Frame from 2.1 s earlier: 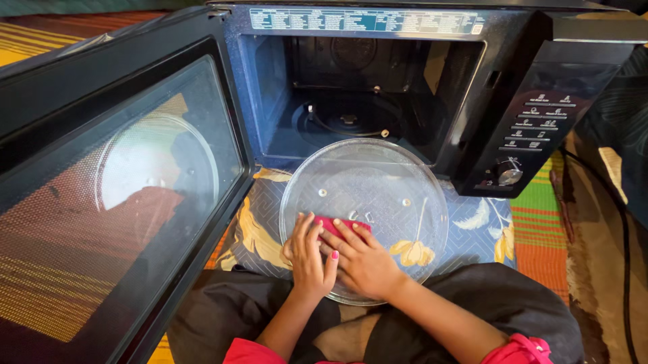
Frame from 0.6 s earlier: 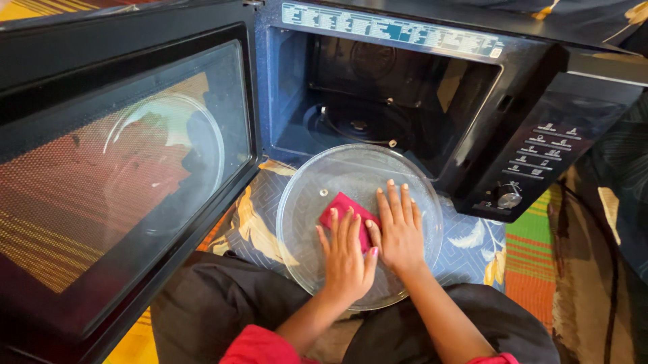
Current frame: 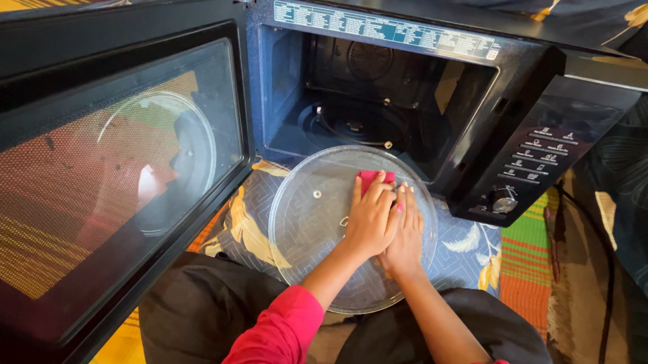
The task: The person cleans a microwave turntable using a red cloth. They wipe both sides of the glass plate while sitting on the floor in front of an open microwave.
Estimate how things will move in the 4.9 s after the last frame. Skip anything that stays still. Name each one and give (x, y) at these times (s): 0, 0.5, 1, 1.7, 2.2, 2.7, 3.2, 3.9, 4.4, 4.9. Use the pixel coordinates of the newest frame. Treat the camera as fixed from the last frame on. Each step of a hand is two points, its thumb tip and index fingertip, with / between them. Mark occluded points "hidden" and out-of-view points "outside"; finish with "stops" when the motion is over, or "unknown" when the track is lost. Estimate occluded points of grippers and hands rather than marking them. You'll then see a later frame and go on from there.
red cloth: (377, 190) (380, 179) (367, 183) (362, 177) (378, 180) (344, 176) (319, 187) (307, 216) (349, 247) (327, 222)
left hand: (400, 206)/(396, 198) (396, 191)/(398, 164) (379, 178)/(381, 149) (383, 187)/(367, 154) (392, 185)/(383, 148) (359, 180)/(339, 145) (331, 190)/(307, 158) (320, 220)/(295, 190) (366, 261)/(353, 223) (342, 225)/(326, 188)

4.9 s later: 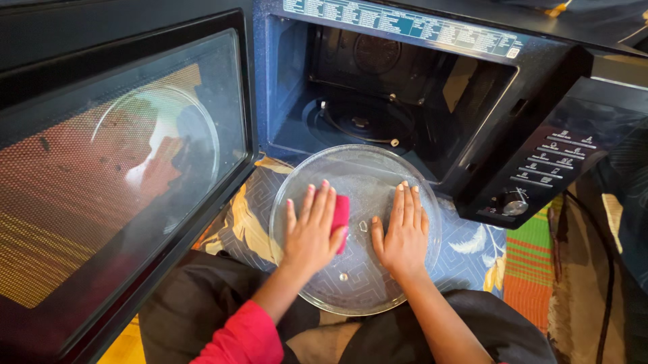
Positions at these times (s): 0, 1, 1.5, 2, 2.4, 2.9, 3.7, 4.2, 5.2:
red cloth: (331, 222) (291, 237) (297, 221) (310, 191) (332, 176) (366, 168) (353, 174) (314, 187) (302, 242)
left hand: (346, 226)/(330, 188) (305, 242)/(282, 208) (308, 224)/(283, 191) (324, 197)/(302, 159) (348, 181)/(327, 142) (379, 177)/(365, 135) (365, 180)/(348, 139) (326, 193)/(304, 155) (315, 248)/(292, 212)

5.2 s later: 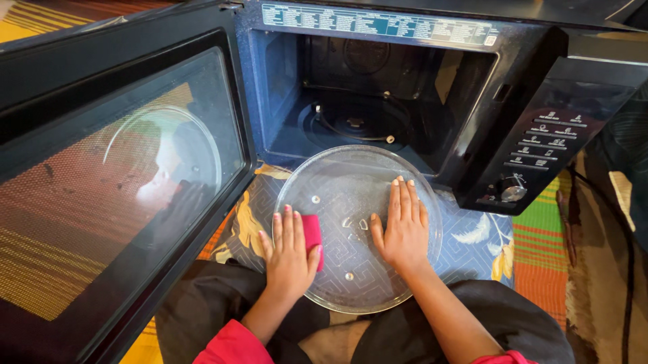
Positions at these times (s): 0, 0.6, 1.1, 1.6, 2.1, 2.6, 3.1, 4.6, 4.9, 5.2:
red cloth: (306, 242) (340, 247) (340, 239) (341, 237) (341, 246) (385, 206) (370, 206) (382, 201) (343, 227) (315, 247)
left hand: (319, 247)/(294, 213) (353, 257)/(335, 218) (353, 256)/(331, 218) (341, 253)/(328, 229) (352, 281)/(330, 237) (344, 320)/(356, 254) (348, 321)/(371, 280) (298, 198)/(292, 195) (296, 196)/(290, 196) (285, 196)/(290, 198)
right hand: (375, 216)/(399, 182) (373, 216)/(394, 184) (347, 244)/(355, 213) (331, 261)/(327, 233) (336, 256)/(329, 236) (387, 210)/(386, 186) (366, 221)/(360, 194) (368, 218)/(372, 185) (338, 251)/(328, 218) (316, 283)/(296, 248)

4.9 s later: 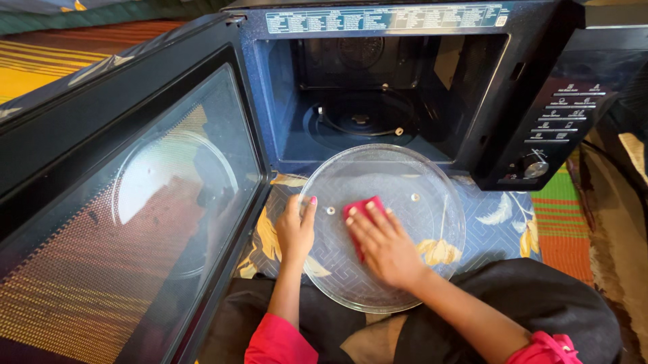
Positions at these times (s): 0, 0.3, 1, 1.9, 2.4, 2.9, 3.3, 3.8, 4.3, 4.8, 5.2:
round glass turntable plate: (381, 226) (380, 226) (383, 231) (378, 241) (376, 231) (373, 220) (372, 221) (375, 224) (372, 223) stops
red cloth: (367, 224) (341, 249) (417, 190) (440, 245) (424, 178) (393, 162) (390, 161) (386, 167) (361, 162) (439, 207) (396, 260)
left hand: (314, 200)/(307, 200) (302, 201)/(307, 202) (304, 209)/(308, 208) (298, 231)/(301, 229) (323, 267)/(304, 264) (343, 273)/(311, 270) (296, 240)/(290, 247) (307, 201)/(307, 192) (295, 200)/(301, 190) (296, 201)/(301, 191) (291, 205)/(294, 192)
right hand: (365, 249)/(350, 218) (347, 285)/(323, 253) (409, 214)/(403, 176) (434, 250)/(467, 223) (412, 179)/(433, 155) (368, 168)/(385, 137) (365, 172)/(380, 139) (360, 173)/(380, 143) (339, 177)/(349, 143) (414, 214)/(436, 183) (365, 275)/(386, 240)

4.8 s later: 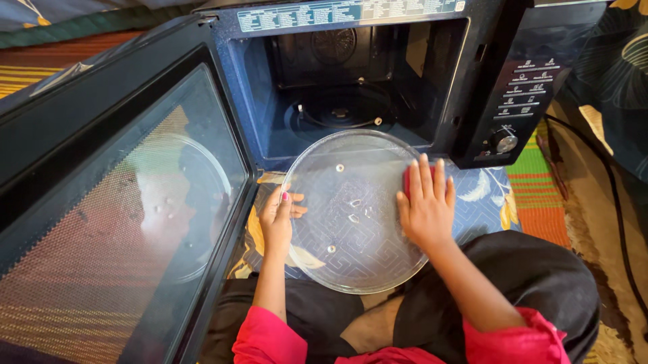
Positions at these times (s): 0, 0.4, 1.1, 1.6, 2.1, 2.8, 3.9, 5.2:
round glass turntable plate: (359, 210) (357, 208) (375, 227) (410, 296) (417, 284) (370, 242) (366, 208) (361, 208)
red cloth: (421, 186) (386, 241) (451, 227) (522, 283) (520, 278) (455, 216) (433, 175) (428, 176)
left hand: (286, 194)/(290, 184) (281, 198)/(283, 186) (293, 234)/(297, 216) (269, 233)/(292, 214) (305, 234)/(321, 218) (304, 231)/(281, 198) (308, 208)/(278, 185) (389, 254)/(379, 217)
right hand: (399, 195)/(416, 163) (358, 258)/(374, 223) (459, 198)/(456, 204) (560, 287)/(526, 270) (575, 312)/(538, 280) (433, 218)/(440, 186) (413, 184)/(426, 149) (421, 168)/(429, 156)

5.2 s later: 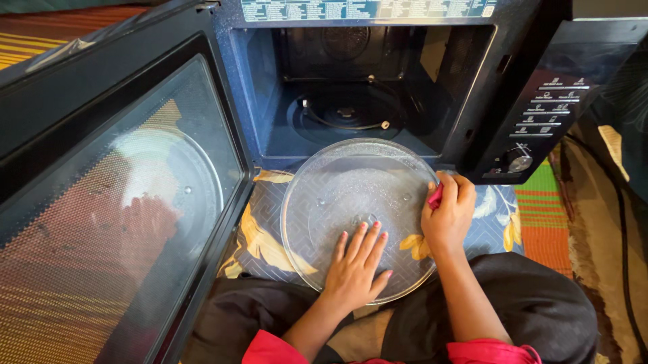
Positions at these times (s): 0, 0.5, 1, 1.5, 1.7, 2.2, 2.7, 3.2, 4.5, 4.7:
red cloth: (437, 194) (400, 222) (404, 219) (418, 187) (407, 203) (375, 218) (398, 196) (369, 213) (409, 191) (371, 216)
left hand: (390, 273)/(382, 233) (388, 273)/(373, 233) (385, 269)/(362, 224) (386, 268)/(361, 225) (385, 268)/(358, 226) (374, 265)/(351, 234) (364, 255)/(338, 228) (357, 261)/(330, 229) (363, 261)/(336, 228) (365, 260)/(339, 227)
right hand: (430, 185)/(441, 173) (375, 226)/(392, 194) (374, 233)/(376, 205) (388, 197)/(397, 168) (376, 216)/(385, 184) (360, 237)/(363, 214) (377, 215)/(385, 188) (355, 234)/(353, 207) (397, 209)/(406, 182) (366, 236)/(371, 207)

